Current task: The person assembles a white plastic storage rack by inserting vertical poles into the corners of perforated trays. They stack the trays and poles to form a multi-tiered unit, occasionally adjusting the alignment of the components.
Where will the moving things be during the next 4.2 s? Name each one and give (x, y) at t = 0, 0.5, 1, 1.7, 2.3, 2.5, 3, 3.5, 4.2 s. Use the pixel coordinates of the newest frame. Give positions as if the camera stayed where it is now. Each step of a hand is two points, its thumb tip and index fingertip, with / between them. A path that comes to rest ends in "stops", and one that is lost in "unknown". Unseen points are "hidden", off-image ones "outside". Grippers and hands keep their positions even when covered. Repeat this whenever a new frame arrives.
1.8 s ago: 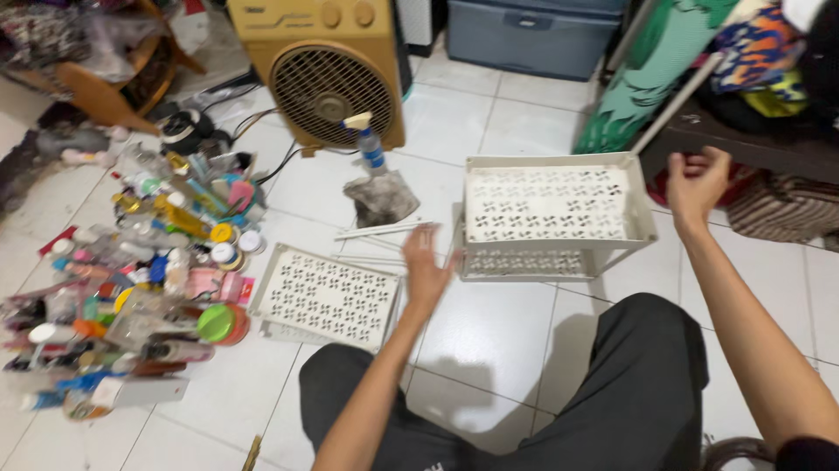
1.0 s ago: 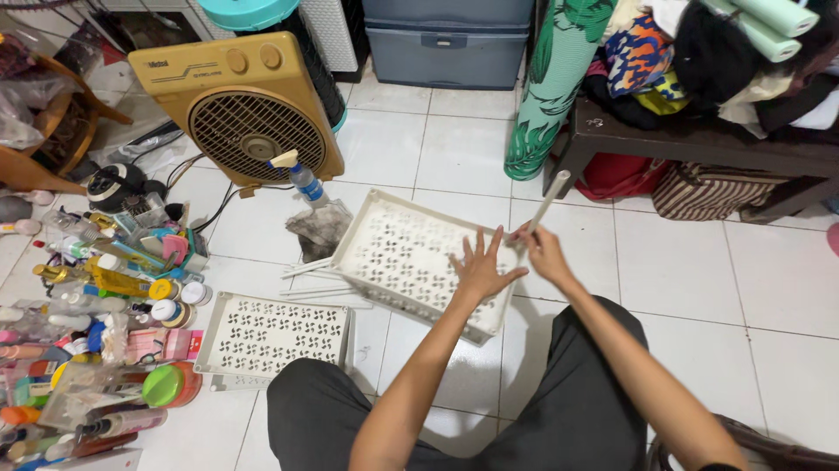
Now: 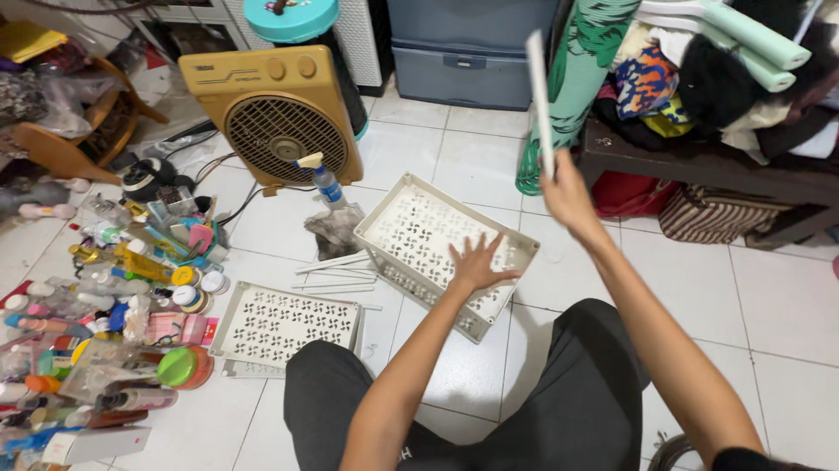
white perforated tray: (446, 245) (456, 240) (457, 213) (453, 220) (479, 234) (483, 230) (517, 245) (524, 251) (492, 221)
white perforated tray with corner poles: (426, 288) (445, 293) (436, 275) (436, 275) (461, 285) (464, 288) (455, 300) (476, 319) (467, 306)
white plastic pole: (540, 107) (452, 254) (410, 301) hidden hidden hidden hidden hidden hidden
left hand: (518, 274)/(501, 229) (427, 270)/(409, 245) (310, 281)/(300, 271) (359, 290)/(347, 275) (421, 303)/(427, 300) (418, 296)/(422, 297) (434, 323)/(434, 311) (431, 283)/(437, 277) (428, 294)/(429, 293)
right hand: (543, 176)/(545, 163) (475, 295)/(471, 281) (450, 311)/(441, 303) (438, 257)/(436, 254) (429, 299)/(430, 293) (428, 286)/(432, 285) (489, 317)/(482, 312) (436, 294)/(449, 286) (432, 276)/(438, 276)

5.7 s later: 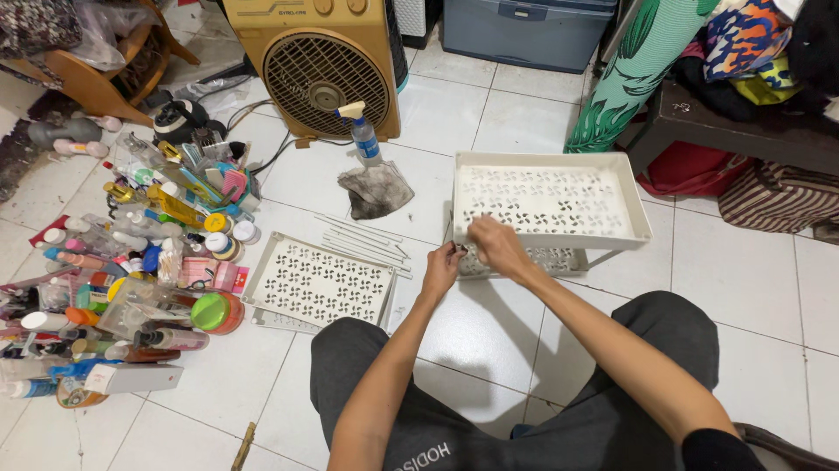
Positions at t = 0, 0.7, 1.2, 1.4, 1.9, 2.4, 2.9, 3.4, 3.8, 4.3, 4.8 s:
white perforated tray: (548, 200) (578, 222) (582, 222) (585, 210) (474, 130) (412, 220) (473, 202) (462, 210) (455, 168) (514, 177) (483, 196)
white perforated tray with corner poles: (524, 259) (517, 275) (524, 280) (526, 278) (537, 259) stops
left hand: (460, 252)/(464, 248) (471, 241)/(464, 217) (477, 231)/(482, 224) (476, 229)/(482, 225) (407, 213)/(418, 209) (317, 232)/(341, 228) (373, 239)/(383, 242) (374, 236)/(383, 242) (389, 236)/(388, 239) stops
right hand: (479, 238)/(473, 238) (545, 295)/(542, 295) (493, 244)/(494, 238) (495, 234)/(497, 230) (454, 236)/(454, 229) (427, 228)/(424, 231) (492, 191)/(486, 189) (464, 216)/(485, 226) (452, 188)/(497, 193) (501, 194)/(544, 185) (504, 218)/(509, 220)

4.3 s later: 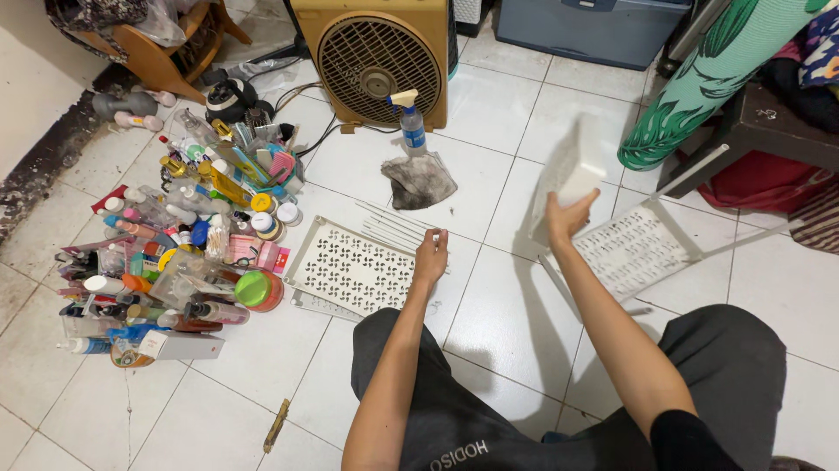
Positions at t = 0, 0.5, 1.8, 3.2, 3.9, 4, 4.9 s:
white perforated tray: (566, 181) (530, 198) (569, 231) (648, 240) (621, 259) (627, 267) (496, 225)
white plastic pole: (409, 226) (404, 226) (469, 183) hidden (501, 145) (485, 146) hidden
left hand: (445, 233)/(441, 234) (440, 232)/(437, 234) (452, 198)/(457, 180) (567, 168)/(577, 133) (514, 153)/(511, 151) (469, 136)/(461, 142) (420, 148)/(445, 188)
right hand: (551, 198)/(598, 191) (551, 223)/(555, 225) (609, 278)/(628, 237) (703, 307)/(732, 263) (671, 328)/(691, 277) (681, 340)/(705, 288) (560, 305)/(567, 275)

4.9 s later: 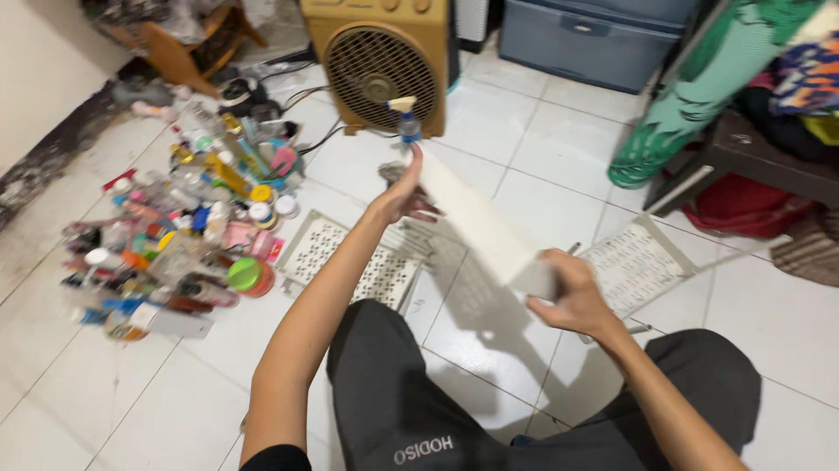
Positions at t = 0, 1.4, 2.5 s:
white perforated tray: (478, 222) (346, 259) (356, 264)
left hand: (414, 148)/(437, 188) (340, 288)/(316, 280) (347, 284)/(327, 290)
right hand: (529, 297)/(536, 269) (402, 300)/(393, 300) (645, 253)/(672, 238)

